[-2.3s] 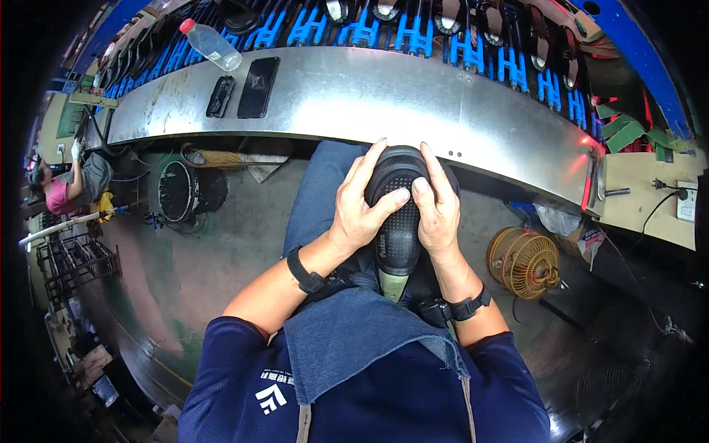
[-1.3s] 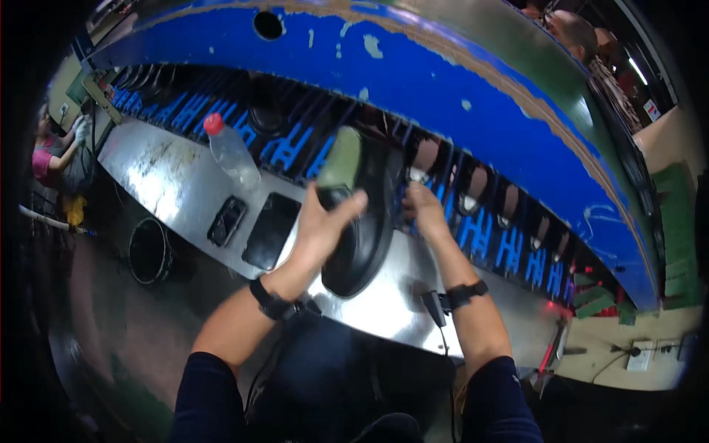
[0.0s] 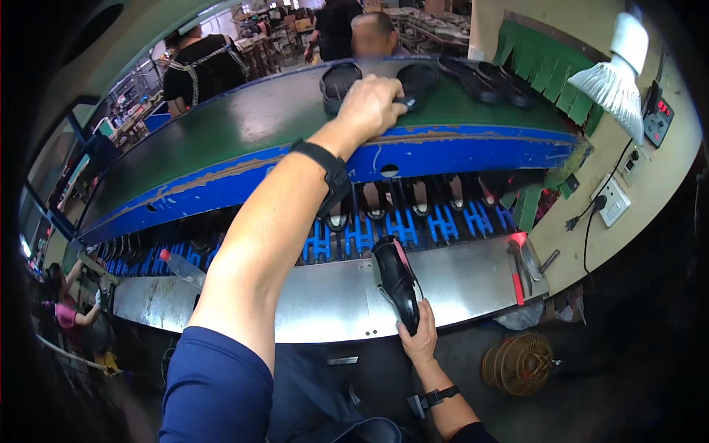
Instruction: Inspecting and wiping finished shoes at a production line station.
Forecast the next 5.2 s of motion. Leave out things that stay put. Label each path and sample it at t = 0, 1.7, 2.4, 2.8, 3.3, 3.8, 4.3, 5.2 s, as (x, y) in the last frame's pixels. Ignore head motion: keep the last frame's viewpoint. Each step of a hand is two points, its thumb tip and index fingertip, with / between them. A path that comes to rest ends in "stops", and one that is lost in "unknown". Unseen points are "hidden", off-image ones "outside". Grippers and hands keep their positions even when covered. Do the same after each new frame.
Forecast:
black shoe upper on green last: (397, 282) (338, 414) (336, 442) outside (337, 439) (368, 416) stops
black rubber sole: (414, 85) (274, 391) (292, 428) (306, 427) (317, 420) (343, 394) (347, 380) (346, 387)
left hand: (399, 111)/(392, 97) (235, 358)/(282, 357) (273, 425)/(315, 408) (277, 431)/(319, 414) outside/(312, 414) (352, 437)/(327, 388) (328, 406)/(339, 370) (345, 419)/(329, 375)
right hand: (401, 323)/(420, 303) (360, 414)/(335, 400) (358, 433)/(330, 418) (357, 433)/(331, 419) (362, 424)/(336, 414) (389, 394)/(349, 385) (387, 391)/(342, 396) (377, 385)/(343, 383)

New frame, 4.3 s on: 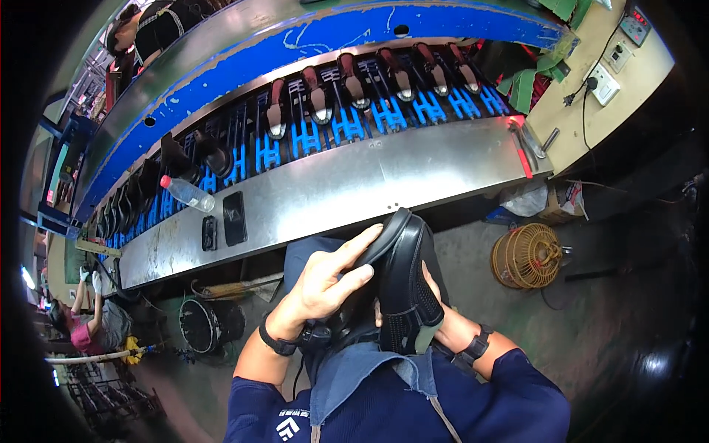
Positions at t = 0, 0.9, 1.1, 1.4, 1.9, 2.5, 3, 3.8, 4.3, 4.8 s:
black shoe upper on green last: (409, 288) (407, 287) (383, 263) (313, 283) (329, 317) (335, 313) (345, 260) (345, 227) (343, 205) (351, 241)
black rubber sole: (381, 246) (381, 254) (346, 231) (331, 236) (329, 261) (345, 271) (362, 301) (382, 287) (359, 234) (370, 275)
left hand: (368, 275)/(374, 229) (389, 286)/(369, 225) (381, 278)/(335, 220) (297, 261)/(295, 234) (305, 301)/(316, 249) (303, 274)/(335, 265) (303, 275)/(322, 263) (377, 324)/(379, 314) (356, 243)/(350, 236) (360, 291)/(357, 262)
right hand: (421, 259)/(375, 272) (410, 255)/(373, 259) (406, 245)/(371, 248) (343, 313)/(348, 270) (355, 286)/(325, 247) (389, 334)/(372, 302) (340, 264)/(333, 231) (407, 314)/(404, 299) (365, 240)/(370, 222) (378, 269)/(359, 252)

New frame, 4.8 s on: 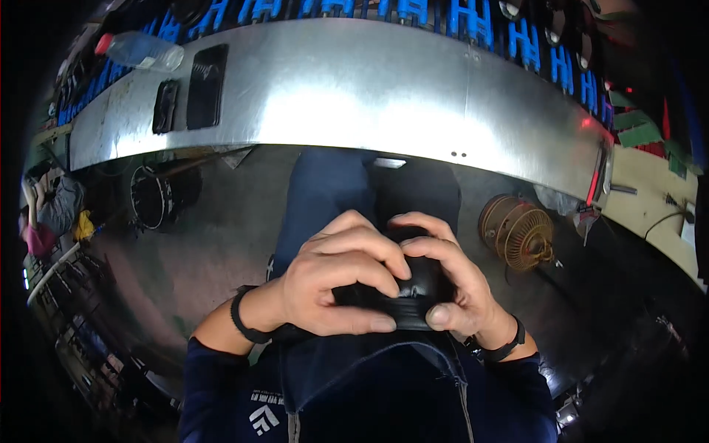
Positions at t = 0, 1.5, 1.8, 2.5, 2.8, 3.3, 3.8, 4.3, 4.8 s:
black shoe upper on green last: (412, 277) (364, 273) (420, 355) hidden hidden hidden outside stops
black rubber sole: (410, 315) (371, 149) (432, 237) hidden hidden hidden hidden hidden hidden
black shoe upper on green last: outside outside outside (360, 6) (379, 42) (406, 108) (438, 367) (428, 267) (430, 295)
black rubber sole: hidden hidden hidden hidden hidden hidden (273, 212) (305, 211) (283, 290)
left hand: (384, 322)/(397, 283) (369, 196)/(363, 165) (366, 266)/(356, 211) outside outside unknown
right hand: (428, 318)/(399, 253) (399, 222)/(424, 180) (505, 308)/(497, 253) outside outside (432, 155)/(458, 129) (432, 296)/(457, 261) (451, 252)/(418, 239) (485, 241)/(401, 241)

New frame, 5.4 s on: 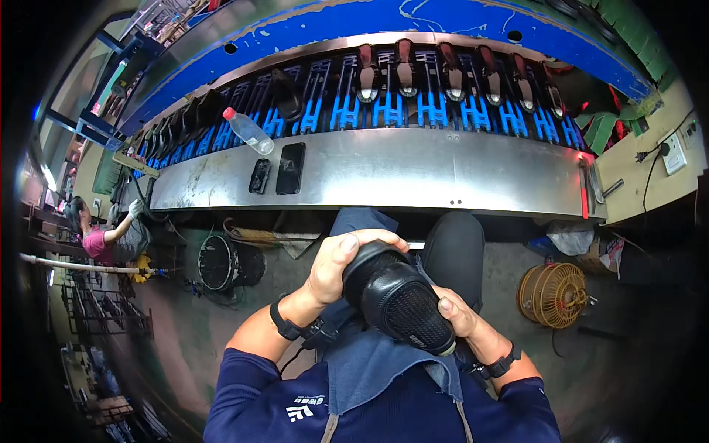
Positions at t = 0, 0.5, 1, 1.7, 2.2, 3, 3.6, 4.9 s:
black shoe upper on green last: (408, 308) (419, 312) (421, 318) (432, 307) (461, 292) (351, 257) (360, 290) (399, 213)
black rubber sole: (368, 268) (385, 285) (386, 300) (405, 272) (438, 247) (376, 210) (370, 235) (406, 281)
left hand: (350, 237)/(396, 241) (370, 265)/(410, 260) (375, 286)/(410, 278) (416, 298)/(404, 241) (427, 281)/(438, 222) (325, 221)/(372, 213) (332, 250)/(379, 234) (398, 292)/(397, 285)
right hand: (442, 301)/(400, 288) (442, 307)/(407, 299) (441, 313)/(409, 305) (452, 291)/(413, 288) (479, 268)/(437, 259) (373, 301)/(393, 246) (382, 260)/(379, 225) (420, 289)/(419, 284)

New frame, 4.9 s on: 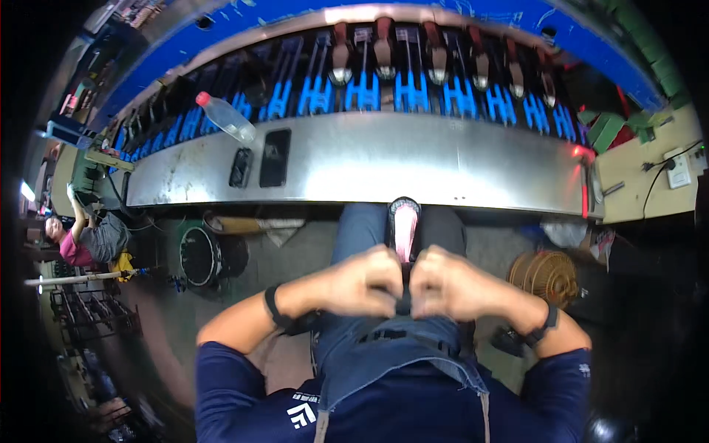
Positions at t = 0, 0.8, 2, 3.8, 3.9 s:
black shoe upper on green last: (403, 230) (405, 204) (379, 285) (266, 80) (266, 80)
black rubber sole: (403, 290) (405, 218) (381, 206) hidden hidden
black shoe upper on green last: (340, 54) (340, 54) (340, 54) (475, 223) (475, 229)
left hand: (395, 303)/(394, 295) (398, 230)/(395, 214) (371, 237)/(377, 215) (519, 128)/(520, 90) (537, 102)/(542, 71)
right hand: (418, 299)/(416, 292) (408, 227)/(421, 210) (387, 253)/(402, 207) (490, 219)/(437, 212) (488, 227)/(436, 222)

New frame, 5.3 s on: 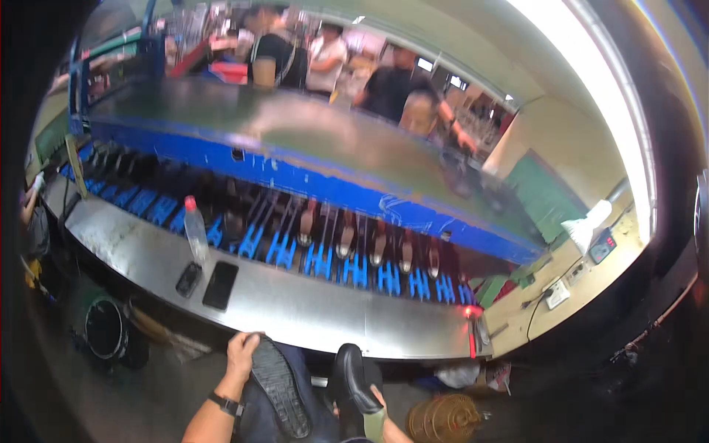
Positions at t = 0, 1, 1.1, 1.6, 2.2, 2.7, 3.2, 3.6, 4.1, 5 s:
black shoe upper on green last: (354, 390) (375, 432) (375, 433) (387, 430) (391, 423) (428, 408) (421, 402) (323, 395) (341, 422) (371, 397)
black rubber sole: (279, 385) (346, 404) (349, 407) (343, 411) (348, 415) (384, 383) (378, 381) (323, 354) (331, 368) (326, 415)
left hand: (260, 340)/(259, 330) (327, 389)/(358, 386) (330, 394)/(361, 390) (337, 403)/(364, 395) (354, 432)/(368, 396) (382, 418)/(386, 367) (377, 414)/(383, 360) (282, 364)/(299, 351) (286, 393)/(312, 377) (295, 370)/(304, 377)
right hand: (379, 382)/(341, 386) (377, 430)/(337, 413) (378, 430)/(337, 413) (376, 427)/(336, 412) (377, 421)/(337, 411) (407, 393)/(365, 381) (399, 386)/(366, 376) (333, 414)/(337, 388) (343, 388)/(328, 359) (333, 397)/(339, 362)

